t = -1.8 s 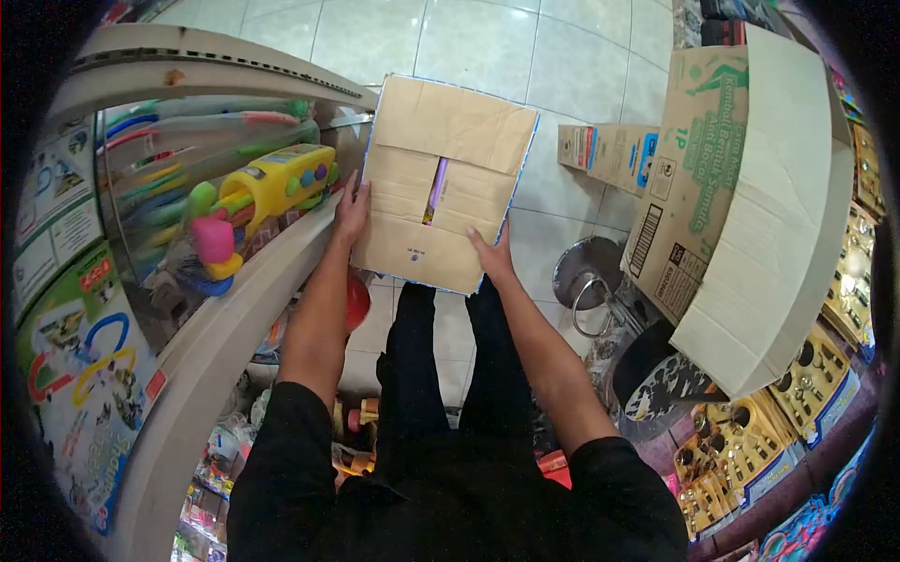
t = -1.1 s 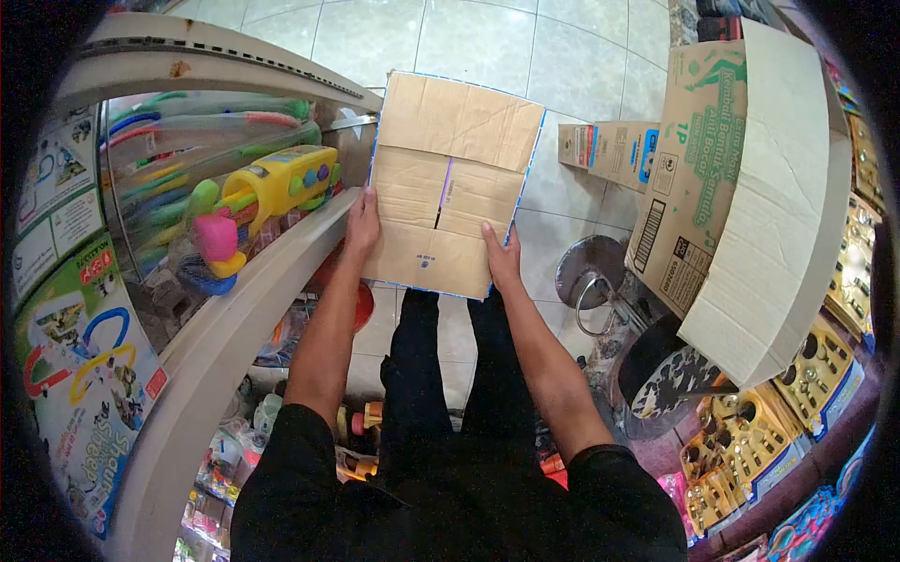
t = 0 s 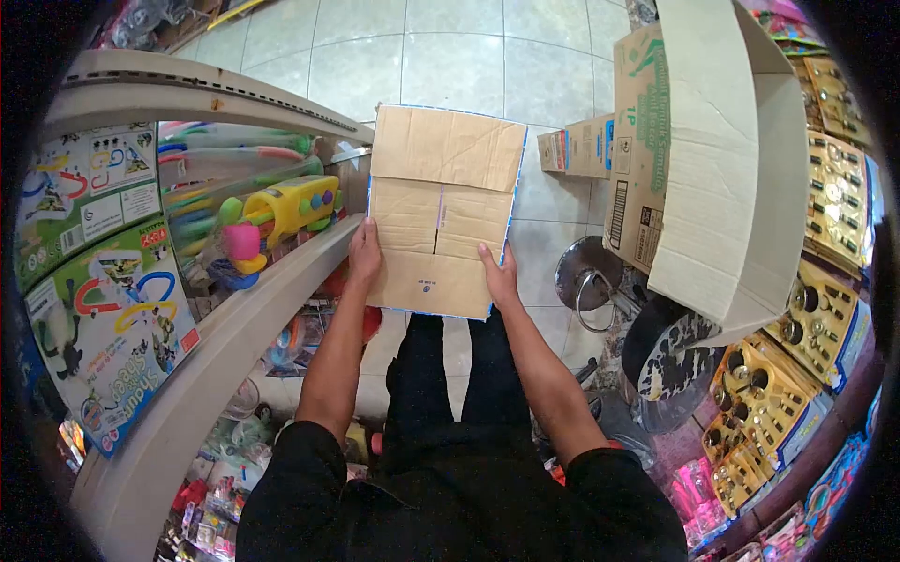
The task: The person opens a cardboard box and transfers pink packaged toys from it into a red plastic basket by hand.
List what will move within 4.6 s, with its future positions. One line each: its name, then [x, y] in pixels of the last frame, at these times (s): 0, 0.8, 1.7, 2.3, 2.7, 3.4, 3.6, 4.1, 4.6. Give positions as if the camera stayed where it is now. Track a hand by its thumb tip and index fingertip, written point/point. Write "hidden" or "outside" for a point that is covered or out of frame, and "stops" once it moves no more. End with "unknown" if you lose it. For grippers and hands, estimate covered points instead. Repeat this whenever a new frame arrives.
cardboard box with blue edges: [443, 214] [496, 302] [581, 456] [640, 511] [703, 484] [726, 403] [731, 401] [736, 409] [739, 416]
left hand: [368, 218]/[373, 219] [423, 291]/[422, 280] [542, 458]/[532, 440] [623, 520]/[617, 496] [713, 477]/[709, 450] [741, 382]/[733, 357] [741, 387]/[731, 365] [707, 422]/[695, 404] [724, 417]/[749, 394]
right hand: [481, 245]/[487, 234] [524, 349]/[533, 333] [584, 485]/[591, 470] [632, 526]/[636, 512] [688, 504]/[689, 491] [711, 435]/[704, 429] [717, 431]/[711, 423] [738, 423]/[751, 423] [720, 432]/[729, 434]

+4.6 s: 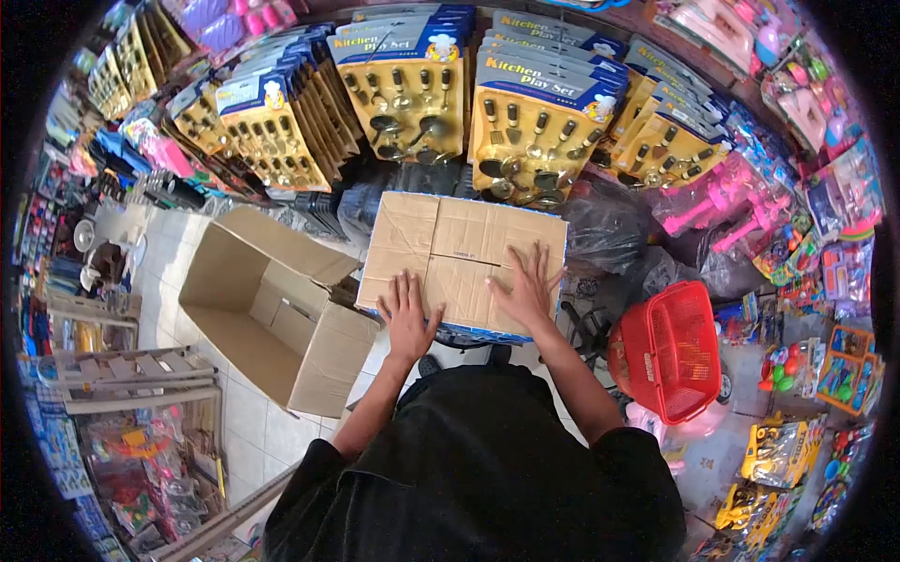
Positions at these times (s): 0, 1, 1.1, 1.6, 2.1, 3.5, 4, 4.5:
cardboard box with blue edges: [464, 263] [464, 264] [464, 264] [470, 266] [469, 265] [446, 265] [449, 268] [446, 296]
left hand: [442, 307]/[412, 277] [504, 297]/[497, 264] [509, 291]/[493, 261] [557, 327]/[567, 296] [560, 324]/[572, 297] [300, 299]/[277, 287] [344, 277]/[339, 267] [378, 330]/[381, 299]
right hand: [492, 283]/[514, 251] [508, 303]/[535, 274] [518, 303]/[545, 275] [586, 331]/[604, 287] [590, 311]/[601, 286] [462, 294]/[478, 266] [469, 300]/[474, 284] [454, 372]/[466, 356]

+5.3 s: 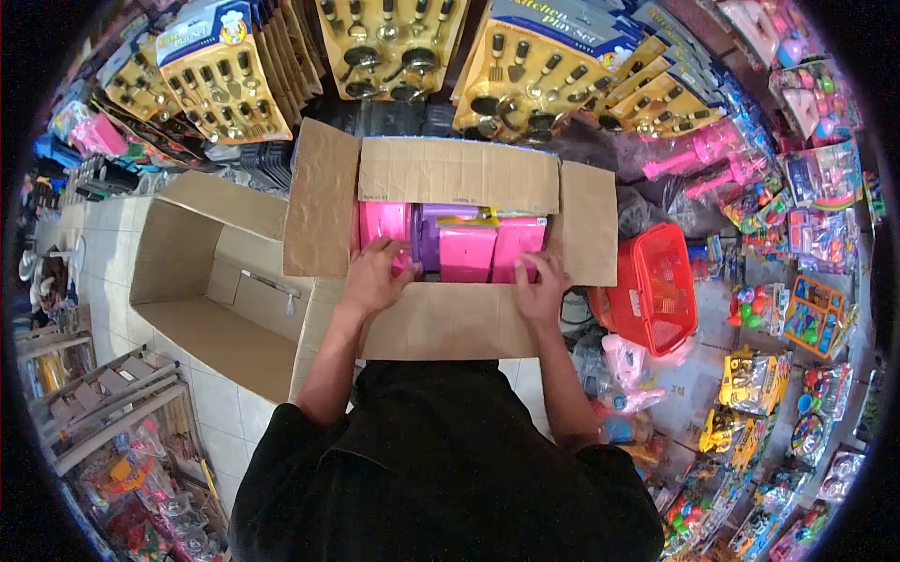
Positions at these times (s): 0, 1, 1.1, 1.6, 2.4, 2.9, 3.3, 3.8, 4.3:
cardboard box with blue edges: [457, 242] [458, 218] stops
purple packaged toy phone: [450, 212] [450, 212] [450, 212] [450, 212] [475, 166] [410, 206] [381, 237] [397, 257] [533, 310]
pink packaged toy phone: [467, 250] [467, 250] [467, 250] [467, 250] [467, 250] [467, 250] [462, 246] [519, 262] [605, 304]
left hand: [412, 267]/[403, 245] [421, 157]/[403, 114] [421, 164]/[406, 122] [434, 172]/[414, 138] [429, 208]/[424, 198] [382, 209]/[401, 195] [344, 237]/[366, 223] [373, 248]/[383, 229] [503, 286]/[520, 282]
right hand: [518, 268]/[523, 256] [536, 172]/[552, 138] [531, 174]/[549, 140] [503, 178]/[522, 148] [509, 197]/[505, 175] [478, 246]/[478, 228] [471, 252]/[488, 222] [560, 267]/[575, 229] [646, 322]/[626, 291]

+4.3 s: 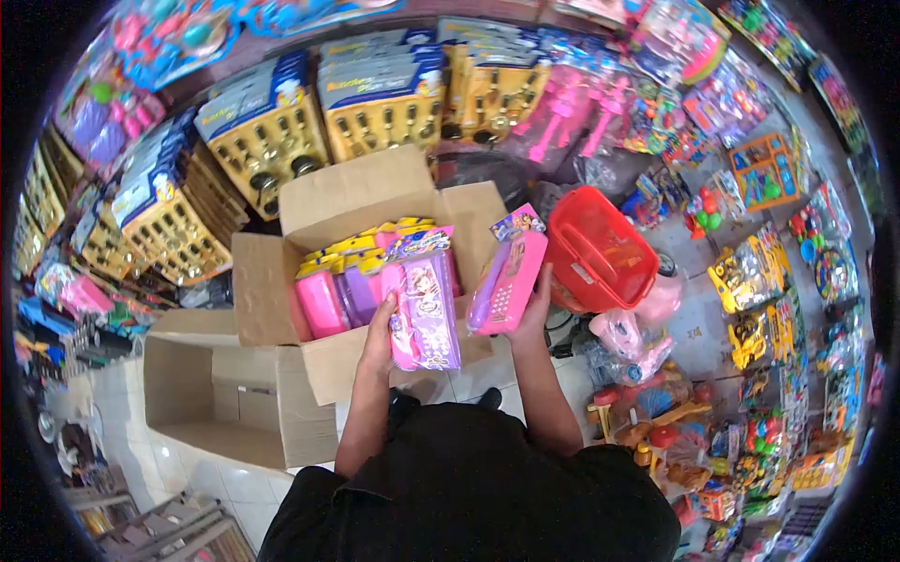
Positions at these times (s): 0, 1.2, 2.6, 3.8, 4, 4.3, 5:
purple packaged toy phone: [420, 302] [607, 318] [601, 279] [604, 272] stops
pink packaged toy phone: [508, 275] [641, 349] [662, 285] [579, 254] [578, 258] [570, 267] [585, 251]
left hand: [389, 295]/[411, 289] [608, 312]/[598, 297] [599, 280]/[592, 267] [585, 241]/[574, 237] [585, 252]/[572, 245] [574, 261]/[561, 249] [631, 239]/[628, 252]
right hand: [550, 268]/[515, 253] [670, 343]/[670, 333] [676, 277]/[686, 279] [647, 253]/[647, 252] [655, 262]/[655, 261] [658, 268]/[658, 268] [645, 292]/[636, 288]

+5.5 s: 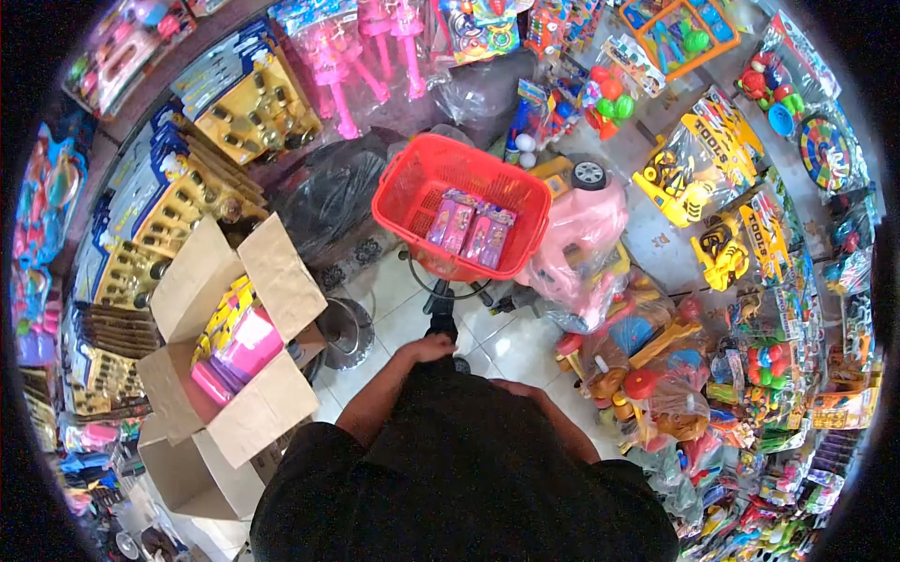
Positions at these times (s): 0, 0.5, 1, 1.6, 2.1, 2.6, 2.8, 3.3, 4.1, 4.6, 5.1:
pink packaged toy phone: [253, 337] [253, 337] [253, 337] [253, 337] [256, 329] [217, 340] [202, 354] [192, 386] [184, 401] [190, 408] [189, 394]
pink packaged toy phone: [236, 357] [236, 357] [236, 357] [236, 357] [236, 357] [236, 357] [236, 357] [236, 357] [239, 355] [235, 360] [213, 359]
left hand: [458, 351]/[451, 348] [408, 418]/[397, 409] [333, 434]/[343, 428] [211, 389]/[218, 379] [241, 350]/[237, 339] [188, 362]/[195, 350] [186, 364]/[201, 349] [186, 398]/[196, 385] [183, 417]/[187, 407] [189, 424]/[193, 414] [186, 412]/[193, 396]
right hand: [489, 383]/[481, 383] [459, 419]/[462, 414] [379, 416]/[383, 416] [244, 349]/[254, 325] [269, 321]/[268, 304] [212, 327]/[214, 313] [195, 338]/[197, 327] [230, 364]/[230, 327] [233, 363]/[232, 328] [230, 351]/[226, 336] [213, 328]/[207, 322]

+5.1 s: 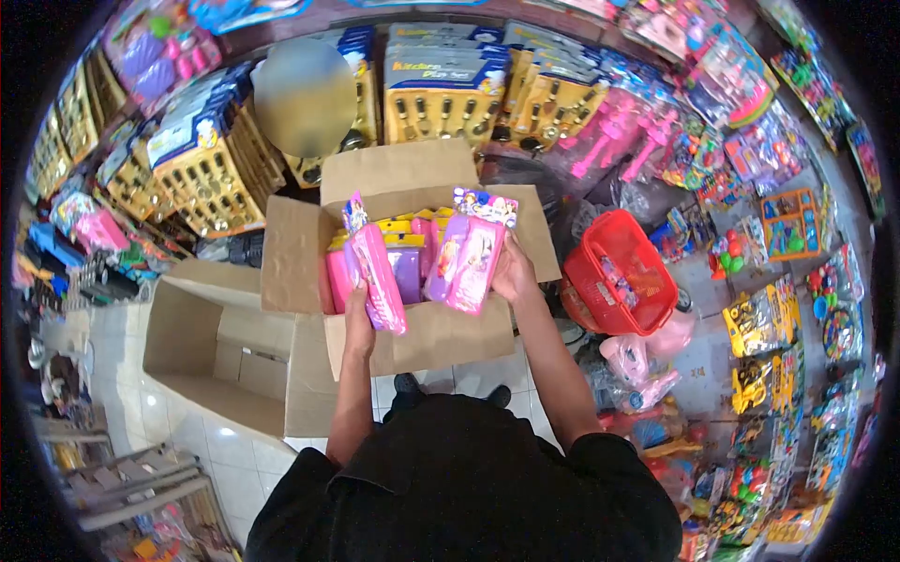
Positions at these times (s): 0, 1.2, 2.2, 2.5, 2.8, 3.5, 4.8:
pink packaged toy phone: [374, 267] [630, 338] [627, 248] [633, 242] [604, 253] [593, 260] [602, 253]
pink packaged toy phone: [468, 254] [675, 356] [676, 273] [688, 263] [694, 263] [679, 265] [625, 271]
left hand: [359, 282]/[374, 272] [630, 335]/[624, 330] [626, 253]/[618, 251] [633, 244]/[621, 234] [604, 252]/[592, 236] [594, 260]/[582, 246] [597, 270]/[603, 244]
right hand: [508, 231]/[490, 222] [652, 366]/[656, 357] [672, 294]/[673, 289] [682, 284]/[685, 281] [684, 284]/[686, 280] [675, 286]/[676, 282] [595, 291]/[604, 276]

